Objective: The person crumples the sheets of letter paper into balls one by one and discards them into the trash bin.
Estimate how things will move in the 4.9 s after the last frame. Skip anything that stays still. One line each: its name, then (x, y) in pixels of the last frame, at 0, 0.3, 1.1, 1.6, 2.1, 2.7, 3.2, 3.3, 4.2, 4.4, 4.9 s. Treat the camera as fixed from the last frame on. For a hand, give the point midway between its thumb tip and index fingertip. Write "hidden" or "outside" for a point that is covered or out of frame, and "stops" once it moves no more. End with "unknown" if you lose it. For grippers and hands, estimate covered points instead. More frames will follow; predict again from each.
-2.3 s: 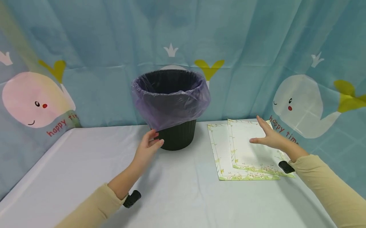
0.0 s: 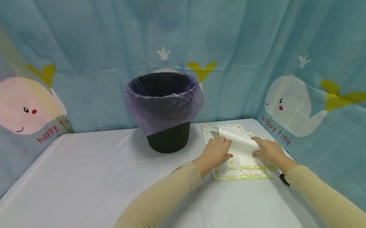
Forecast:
white letter paper with floral border: (241, 148) (236, 152) (198, 151) (181, 145) (178, 158) (172, 143) (169, 140) (169, 141) (173, 147) (172, 152) (166, 144)
left hand: (227, 150) (219, 140) (187, 150) (172, 147) (164, 159) (155, 143) (160, 136) (162, 138) (164, 136) (169, 137) (161, 134)
right hand: (249, 148) (245, 148) (215, 140) (194, 137) (185, 148) (183, 135) (170, 137) (168, 139) (165, 150) (165, 155) (165, 145)

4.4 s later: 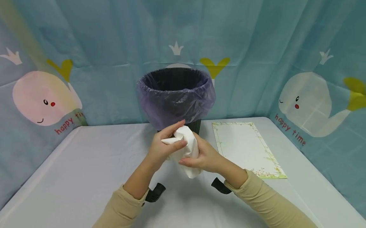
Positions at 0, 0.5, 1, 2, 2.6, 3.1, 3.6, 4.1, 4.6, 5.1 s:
white letter paper with floral border: (184, 147) (179, 139) (177, 127) (178, 137) (182, 146) (188, 135) (180, 137) stops
left hand: (182, 131) (174, 129) (161, 119) (168, 123) (171, 127) (178, 135) (174, 134) (175, 141) (178, 134) (178, 139)
right hand: (177, 149) (178, 139) (181, 119) (172, 144) (172, 146) (184, 130) (178, 129) (181, 135) (182, 126) (173, 140)

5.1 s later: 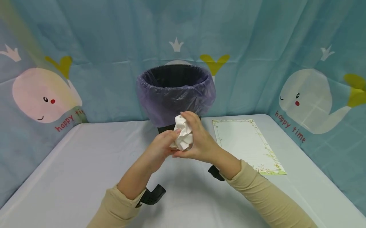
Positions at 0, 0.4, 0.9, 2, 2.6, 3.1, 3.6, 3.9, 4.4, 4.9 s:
left hand: (178, 135) (181, 141) (180, 137) (176, 138) (176, 146) (179, 137) (174, 132) (173, 135) (172, 138) (176, 136)
right hand: (174, 137) (177, 139) (179, 139) (183, 134) (182, 141) (182, 135) (181, 134) (184, 132) (182, 135) (180, 137)

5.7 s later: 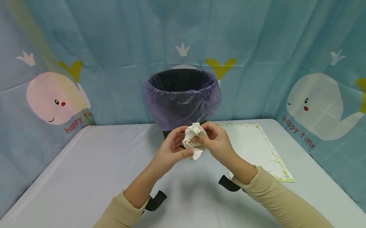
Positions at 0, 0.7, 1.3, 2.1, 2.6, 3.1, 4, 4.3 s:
white letter paper with floral border: (194, 139) (190, 139) (189, 138) (194, 147) (194, 142) (190, 138) (188, 139) (190, 141)
left hand: (187, 138) (187, 139) (184, 137) (187, 149) (186, 139) (183, 141) (179, 141) (180, 143)
right hand: (190, 137) (186, 136) (188, 141) (189, 147) (188, 139) (186, 137) (184, 137) (186, 140)

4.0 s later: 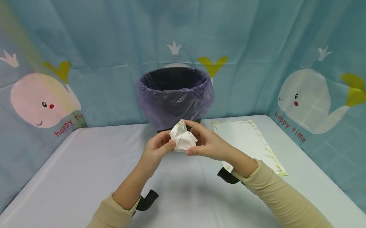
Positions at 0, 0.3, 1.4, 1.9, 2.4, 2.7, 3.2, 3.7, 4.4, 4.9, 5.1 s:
white letter paper with floral border: (182, 137) (184, 140) (185, 138) (185, 145) (185, 142) (186, 143) (187, 138) (182, 132) (185, 138) (184, 133) (184, 135)
left hand: (173, 140) (174, 142) (179, 137) (183, 147) (178, 146) (178, 147) (180, 142) (175, 132) (181, 138) (179, 139) (178, 138)
right hand: (177, 136) (180, 139) (185, 144) (187, 148) (184, 137) (182, 143) (184, 144) (182, 130) (181, 141) (181, 135) (181, 138)

